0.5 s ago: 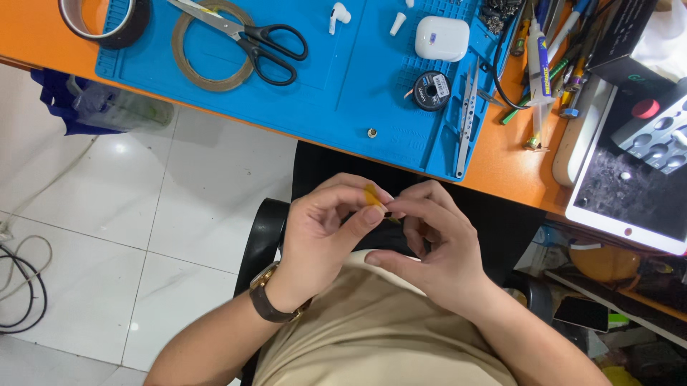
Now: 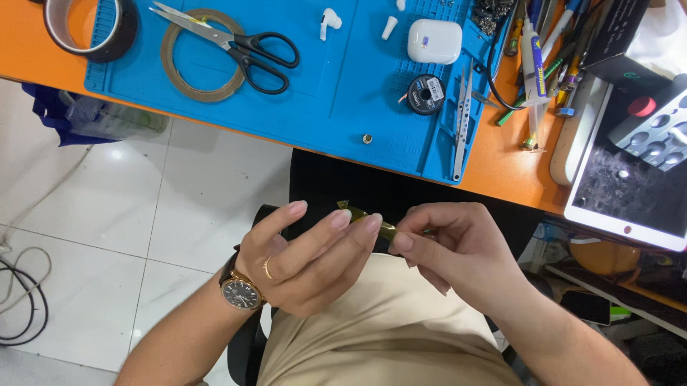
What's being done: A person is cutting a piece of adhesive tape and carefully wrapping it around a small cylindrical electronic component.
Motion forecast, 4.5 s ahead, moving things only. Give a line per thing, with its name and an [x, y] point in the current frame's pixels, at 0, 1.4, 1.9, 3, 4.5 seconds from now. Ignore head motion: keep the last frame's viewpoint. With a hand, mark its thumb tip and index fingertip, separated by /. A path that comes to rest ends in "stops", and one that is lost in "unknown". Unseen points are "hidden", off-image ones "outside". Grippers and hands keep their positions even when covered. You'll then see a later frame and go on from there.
strip of amber adhesive tape: [365, 218] [355, 150] [356, 149] [361, 145] [367, 136]
left hand: [364, 236]/[374, 233] [352, 146]/[347, 135] [353, 145]/[350, 132] [354, 143]/[346, 123] [354, 138]/[347, 111]
right hand: [398, 238]/[394, 254] [378, 142]/[393, 153] [376, 140]/[393, 152] [371, 139]/[406, 152] [399, 153]/[378, 127]

